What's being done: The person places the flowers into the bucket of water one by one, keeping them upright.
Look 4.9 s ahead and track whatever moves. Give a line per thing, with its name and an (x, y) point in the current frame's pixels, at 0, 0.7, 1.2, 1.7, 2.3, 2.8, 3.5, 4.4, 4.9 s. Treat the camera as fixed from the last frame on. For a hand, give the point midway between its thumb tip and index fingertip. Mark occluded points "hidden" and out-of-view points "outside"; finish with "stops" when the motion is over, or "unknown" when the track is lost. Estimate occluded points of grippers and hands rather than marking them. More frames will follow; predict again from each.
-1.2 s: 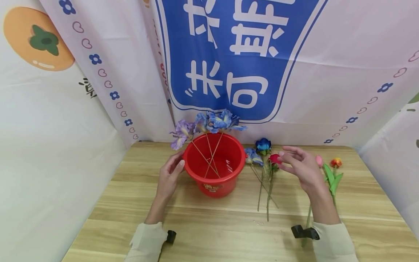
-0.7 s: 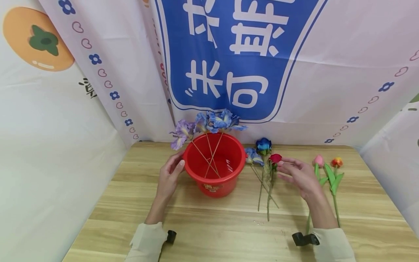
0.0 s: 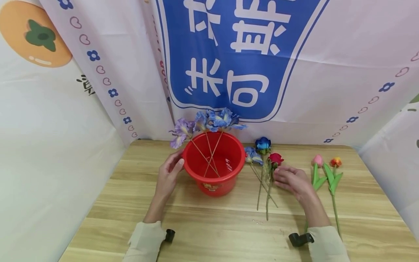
red rose: (274, 164) (274, 166) (277, 161) (277, 155) (280, 149) (277, 127) (260, 102) (236, 103) (221, 115)
right hand: (270, 169) (269, 173) (269, 170) (270, 164) (272, 157) (269, 138) (252, 114) (228, 114) (214, 126)

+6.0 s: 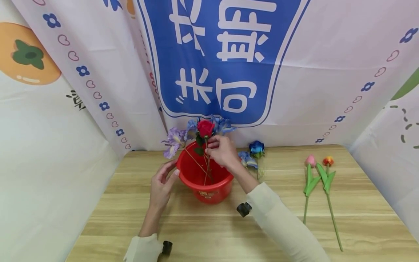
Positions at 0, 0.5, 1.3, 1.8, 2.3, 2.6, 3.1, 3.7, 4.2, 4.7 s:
light blue iris: (247, 162) (247, 162) (247, 162) (247, 162) (247, 162) (247, 162) (246, 161) (248, 155) (255, 145) (255, 130)
right hand: (200, 146) (209, 145) (243, 140) (256, 151) (251, 164) (247, 168) (245, 173) (248, 170) (253, 159) (249, 147)

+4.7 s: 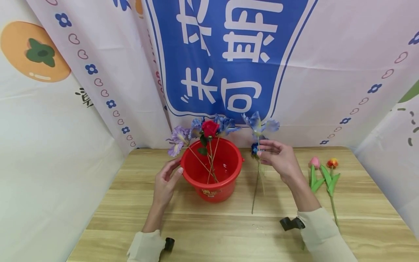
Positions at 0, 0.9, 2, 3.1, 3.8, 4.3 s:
light blue iris: (260, 130) (223, 102) (192, 127) (182, 121) (184, 132) (186, 135)
right hand: (253, 147) (221, 125) (193, 143) (185, 136) (189, 145) (192, 146)

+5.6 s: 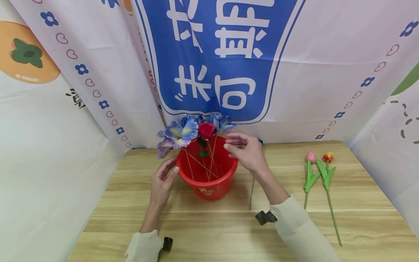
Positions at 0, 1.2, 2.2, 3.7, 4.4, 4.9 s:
dark blue rose: (261, 143) (261, 143) (258, 148) (257, 123) (243, 105) (233, 88)
right hand: (220, 141) (247, 159) (250, 167) (248, 147) (233, 133) (223, 120)

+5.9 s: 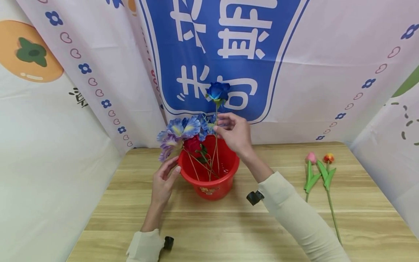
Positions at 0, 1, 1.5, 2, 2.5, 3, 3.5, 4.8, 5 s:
dark blue rose: (218, 94) (205, 117) stops
right hand: (209, 122) (202, 140) (204, 141) (221, 139) (248, 143) (276, 150) (301, 157) (296, 176) (296, 178)

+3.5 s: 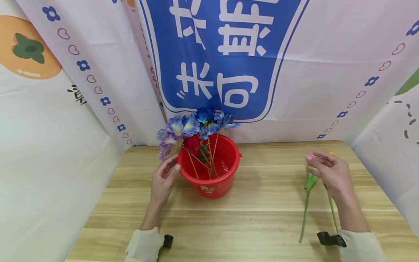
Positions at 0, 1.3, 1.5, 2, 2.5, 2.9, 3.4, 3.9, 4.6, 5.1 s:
pink tulip: (310, 180) (303, 178) (303, 178) (303, 168) (293, 156) (279, 146) (259, 132) (241, 113) (224, 95) (213, 111)
right hand: (302, 156) (296, 175) (296, 177) (298, 169) (287, 154) (274, 145) (254, 132) (236, 114) (220, 95) (207, 111)

